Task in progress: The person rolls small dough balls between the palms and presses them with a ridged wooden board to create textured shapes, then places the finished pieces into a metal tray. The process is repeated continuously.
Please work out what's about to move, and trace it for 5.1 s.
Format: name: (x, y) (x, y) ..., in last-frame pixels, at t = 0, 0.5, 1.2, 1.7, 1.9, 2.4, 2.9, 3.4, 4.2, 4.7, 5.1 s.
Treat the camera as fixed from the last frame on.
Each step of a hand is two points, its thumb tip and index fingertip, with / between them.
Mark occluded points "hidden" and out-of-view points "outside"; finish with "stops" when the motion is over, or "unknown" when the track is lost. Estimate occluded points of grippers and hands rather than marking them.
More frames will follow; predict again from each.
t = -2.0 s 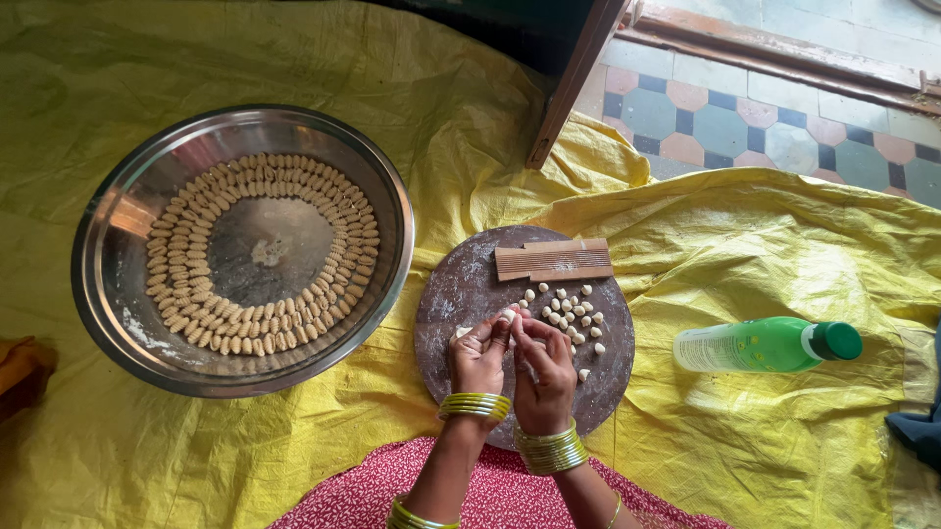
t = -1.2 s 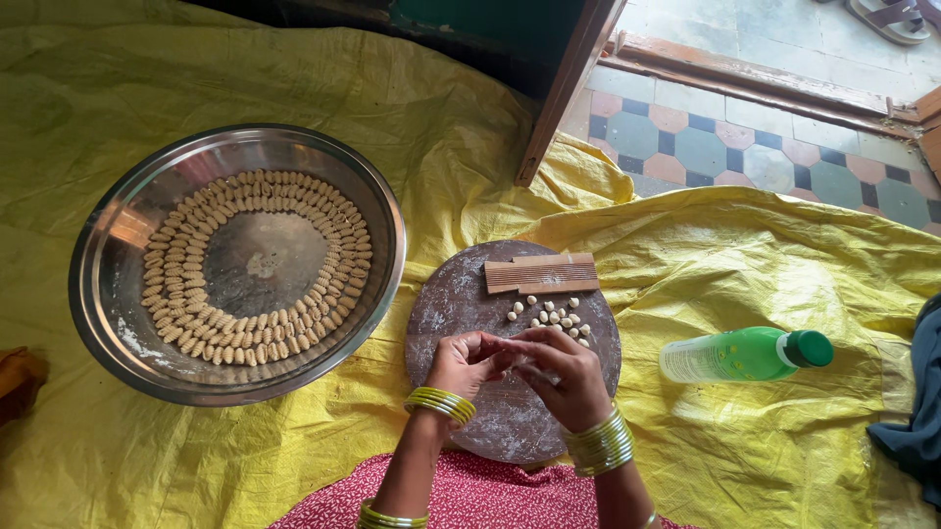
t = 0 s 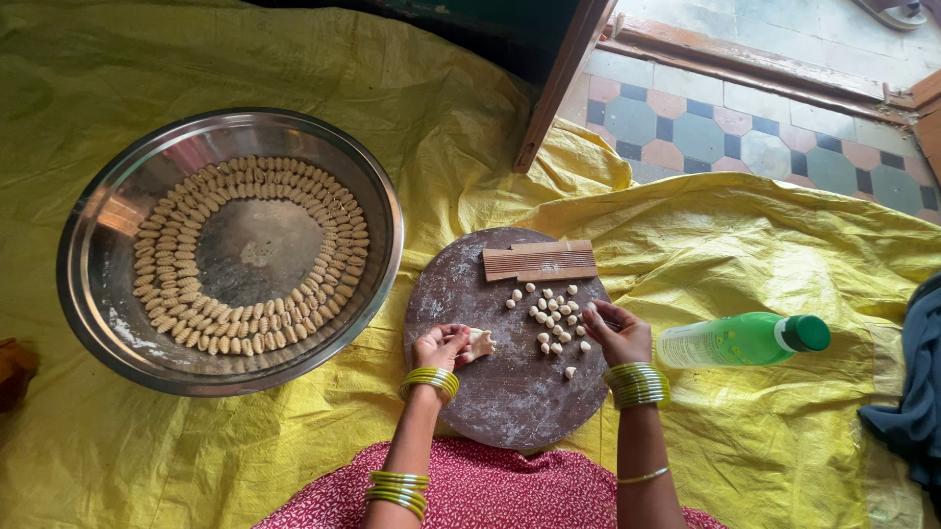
ridged wooden board: (538, 262) (538, 262) (538, 262) (538, 262) (538, 262) (545, 270) (516, 301) (471, 350) (464, 311) (458, 316) (483, 311)
large lump of dough: (478, 344) (478, 344) (454, 342) (459, 269) stops
small dough ball: (591, 307) (582, 344) (561, 349) hidden hidden hidden hidden hidden hidden hidden hidden
left hand: (469, 328)/(468, 330) (462, 342)/(460, 335) (444, 349)/(445, 338) (434, 322)/(441, 305) (434, 325)/(442, 307) (447, 331)/(457, 314) (459, 311)/(450, 304) (473, 381)/(455, 356) (395, 336)/(401, 327) (403, 337)/(414, 334) (404, 341)/(411, 337)
right hand: (590, 313)/(593, 304) (576, 348)/(591, 349) (464, 360)/(459, 334) (470, 276)/(479, 262) (480, 276)/(478, 249) (512, 292)/(501, 250) (507, 312)/(527, 256) (473, 352)/(475, 293) (484, 312)/(509, 264) (491, 316)/(514, 277) (566, 297)/(567, 270)

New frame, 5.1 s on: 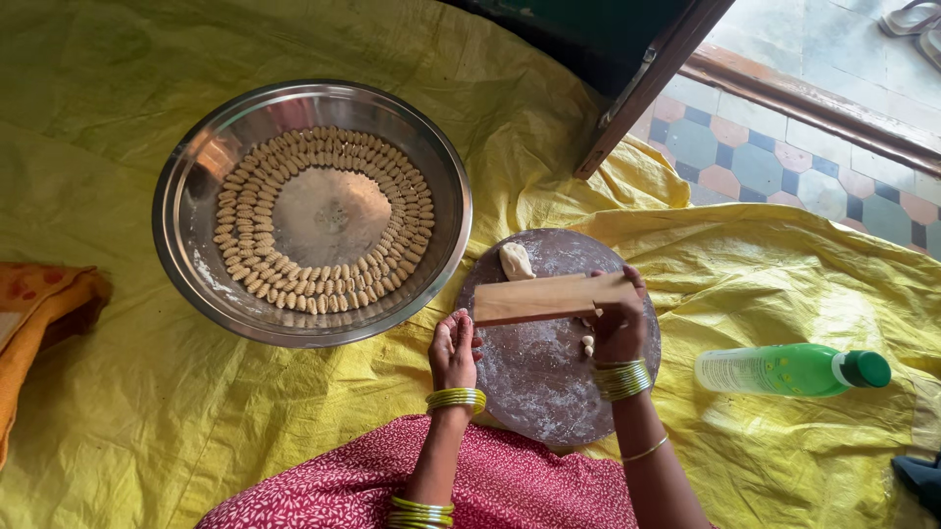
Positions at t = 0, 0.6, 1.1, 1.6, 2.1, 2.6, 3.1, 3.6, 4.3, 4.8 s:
ridged wooden board: (547, 298) (548, 301) (547, 313) (506, 317) (491, 325) (491, 323) (495, 322) (493, 328) (497, 326) (498, 322)
left hand: (464, 317)/(468, 315) (441, 314)/(452, 311) (440, 311)/(453, 309) (488, 320)/(488, 314) (471, 324)/(461, 323) (467, 326)/(458, 320) (472, 326)/(462, 322) (471, 332)/(458, 330) (475, 330)/(464, 332) (469, 321)/(478, 326)
right hand: (625, 297)/(627, 273) (595, 302)/(597, 297) (590, 305)/(592, 302) (489, 327)/(507, 313) (566, 309)/(557, 295) (567, 312)/(561, 298) (569, 304)/(565, 296) (578, 290)/(581, 282) (553, 295)/(550, 285) (556, 310)/(547, 299)

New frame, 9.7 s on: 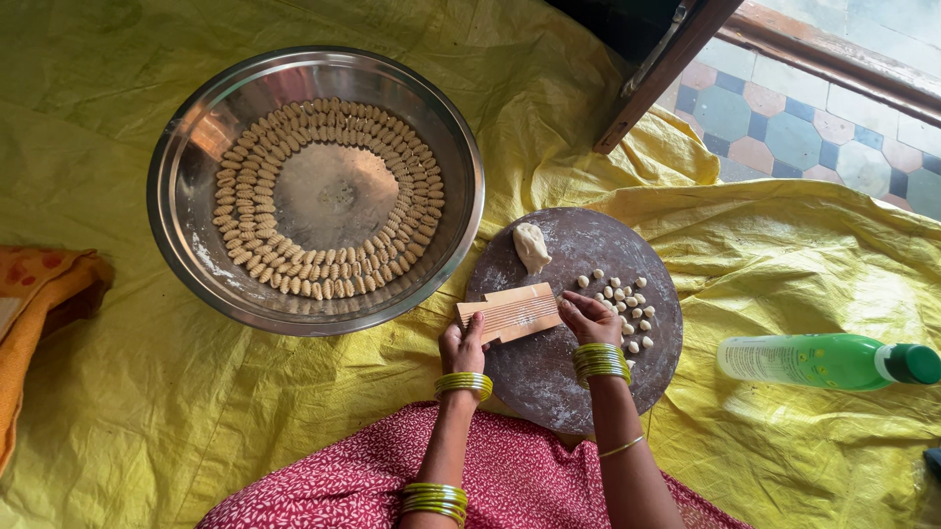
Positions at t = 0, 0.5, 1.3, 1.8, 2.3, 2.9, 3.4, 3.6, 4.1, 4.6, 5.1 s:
small dough ball: (562, 301) (561, 299) (563, 297) (568, 295) (529, 307) (511, 320) (504, 321) (507, 323) (505, 330) (506, 326) (512, 322)
left hand: (477, 310)/(487, 326) (478, 310)/(486, 326) (477, 311)/(487, 320) (478, 310)/(487, 323) (480, 312)/(485, 325) (483, 313)/(495, 323) (487, 310)/(496, 322) (491, 311)/(496, 345) (493, 309)/(494, 341) stops
right hand: (566, 304)/(567, 293) (572, 297)/(566, 292) (576, 299)/(568, 289) (569, 296)/(562, 294) (535, 311)/(532, 298) (519, 326)/(516, 312) (512, 323)/(508, 313) (514, 325)/(516, 318) (508, 326)/(526, 324) (508, 325)/(542, 338) (516, 317)/(546, 337)

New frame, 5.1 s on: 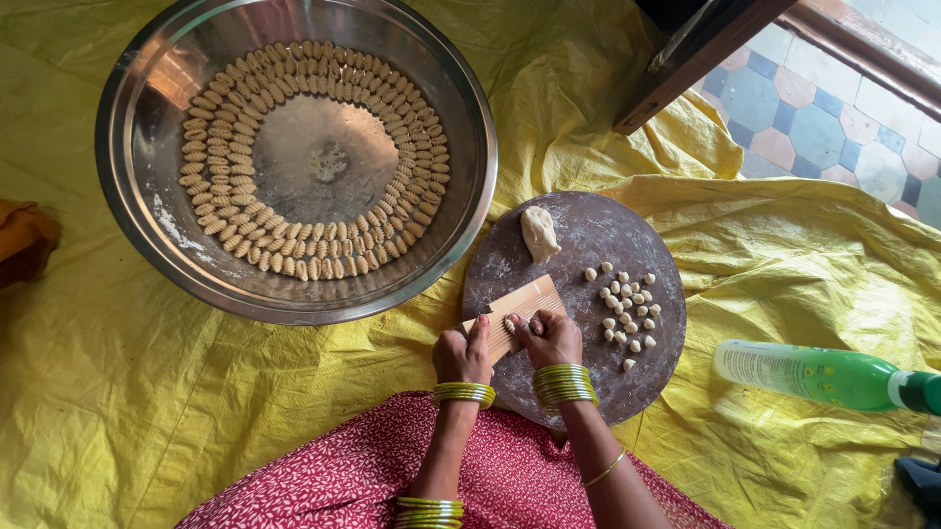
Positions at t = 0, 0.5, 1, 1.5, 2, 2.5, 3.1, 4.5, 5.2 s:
small dough ball: (509, 325) (516, 320) (520, 324) (523, 323) (537, 317) (578, 294) stops
small dough ball: hidden hidden hidden hidden (587, 283) (587, 283) (600, 295) (568, 295) (569, 294)
right hand: (513, 319)/(544, 343) (518, 316)/(544, 335) (529, 329)/(540, 328) (516, 322)/(531, 311) (549, 306)/(554, 309) (603, 281)/(603, 272) (599, 293)/(596, 280) (578, 300)/(565, 289) (585, 297)/(570, 288)

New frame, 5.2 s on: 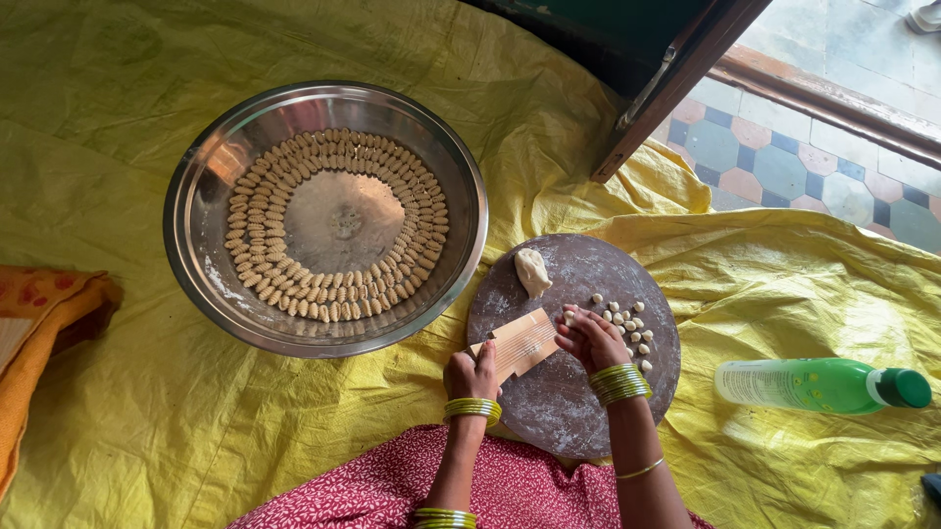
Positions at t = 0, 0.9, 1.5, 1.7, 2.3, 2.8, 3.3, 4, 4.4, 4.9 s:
right hand: (582, 316)/(569, 310) (581, 316)/(576, 307) (579, 317)/(572, 308) (580, 314)/(572, 310) (581, 318)/(578, 309) (584, 317)/(581, 306) stops

